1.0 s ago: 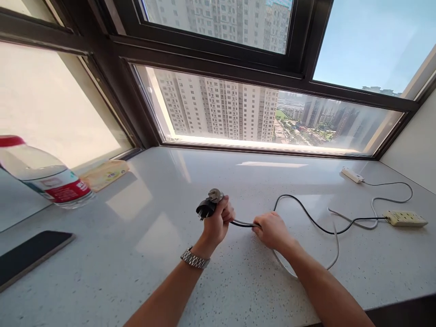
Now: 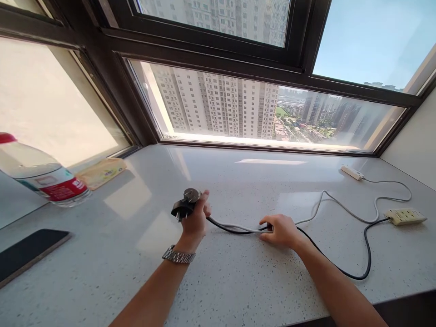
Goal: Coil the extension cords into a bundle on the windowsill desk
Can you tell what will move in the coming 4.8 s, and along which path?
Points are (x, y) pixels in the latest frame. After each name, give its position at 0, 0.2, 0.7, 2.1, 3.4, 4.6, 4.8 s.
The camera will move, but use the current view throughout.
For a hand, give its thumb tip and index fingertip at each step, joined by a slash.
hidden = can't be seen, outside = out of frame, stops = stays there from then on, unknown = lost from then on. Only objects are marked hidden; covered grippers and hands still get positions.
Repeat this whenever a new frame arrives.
black and grey extension cords: (245, 231) (245, 233) (246, 233) (263, 262) (242, 249) (211, 249) (213, 250)
cream power strip: (406, 216) (406, 216) (406, 216) (406, 216) (395, 218) (371, 220) (371, 220)
left hand: (212, 191)/(197, 208) (214, 190)/(204, 209) (221, 190)/(218, 207) (261, 231)/(252, 240) (260, 220)/(255, 223) (245, 209)/(244, 209) (247, 210)/(242, 215)
right hand: (261, 236)/(259, 226) (258, 235)/(256, 232) (260, 227)/(259, 228) (278, 215)/(277, 237) (256, 250)/(262, 213) (258, 219)/(265, 228) (254, 222)/(261, 229)

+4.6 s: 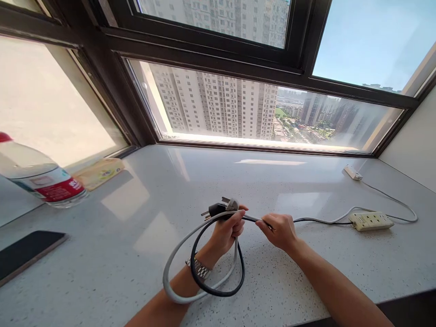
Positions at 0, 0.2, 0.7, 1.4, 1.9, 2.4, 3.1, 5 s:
black and grey extension cords: (211, 250) (213, 252) (218, 250) (202, 229) (191, 232) (253, 268) (242, 243) (98, 164)
cream power strip: (371, 221) (371, 221) (369, 221) (335, 222) (315, 223) (306, 220) (310, 214) hidden
white power strip: (353, 173) (353, 173) (353, 173) (356, 174) (357, 175) (363, 175) (367, 175) (326, 190)
left hand: (245, 210)/(244, 210) (247, 211)/(242, 215) (238, 204)/(234, 216) (210, 197)/(192, 216) unknown
right hand: (258, 220)/(265, 229) (254, 223)/(261, 230) (252, 224)/(260, 231) (271, 215)/(282, 219) (263, 234)/(282, 240) (274, 229)/(285, 244) (271, 205)/(271, 219) (269, 232)/(275, 238)

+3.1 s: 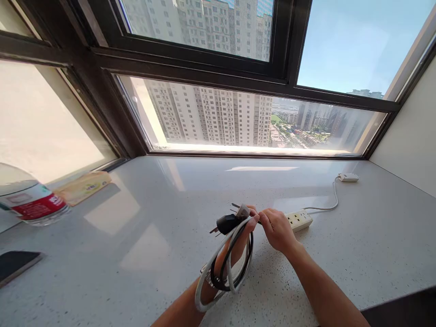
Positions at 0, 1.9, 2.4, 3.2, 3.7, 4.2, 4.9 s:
black and grey extension cords: (228, 254) (78, 181) (87, 211) (195, 238) (240, 246) (216, 220) (236, 188)
cream power strip: (298, 220) hidden (193, 191) (144, 219) (215, 230) hidden hidden
white power strip: (349, 178) (315, 194) (312, 206) (306, 216) (302, 221) (293, 219) (231, 249)
right hand: (259, 212)/(260, 227) (260, 241)/(267, 247) (244, 243)/(251, 253) (305, 225)/(308, 238) (267, 193)/(267, 207) (262, 219)/(263, 220) (243, 217)/(244, 187)

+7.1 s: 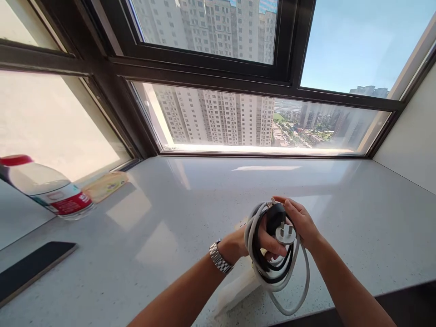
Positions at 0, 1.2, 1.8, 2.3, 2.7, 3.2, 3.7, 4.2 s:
black and grey extension cords: (278, 250) (278, 234) (276, 233) (272, 234) (268, 238) (241, 196) (176, 191) (169, 194)
cream power strip: (242, 227) (233, 218) (232, 217) (231, 218) (231, 218) (218, 215) (194, 215) (196, 201)
white power strip: (238, 289) (241, 287) (235, 292) (233, 300) (226, 305) (246, 259) (214, 172) (214, 171)
left hand: (286, 252)/(288, 240) (283, 214)/(281, 194) (280, 212)/(274, 195) (275, 203)/(266, 197) (274, 210)/(266, 202) (235, 182)/(227, 185) (179, 180)/(176, 181) (218, 214)/(220, 212)
right hand: (287, 201)/(271, 200) (273, 216)/(279, 199) (277, 211)/(280, 209) (275, 216)/(276, 210) (273, 217)/(273, 214) (288, 204)/(287, 206) (289, 202)/(286, 208) (286, 203)/(284, 210)

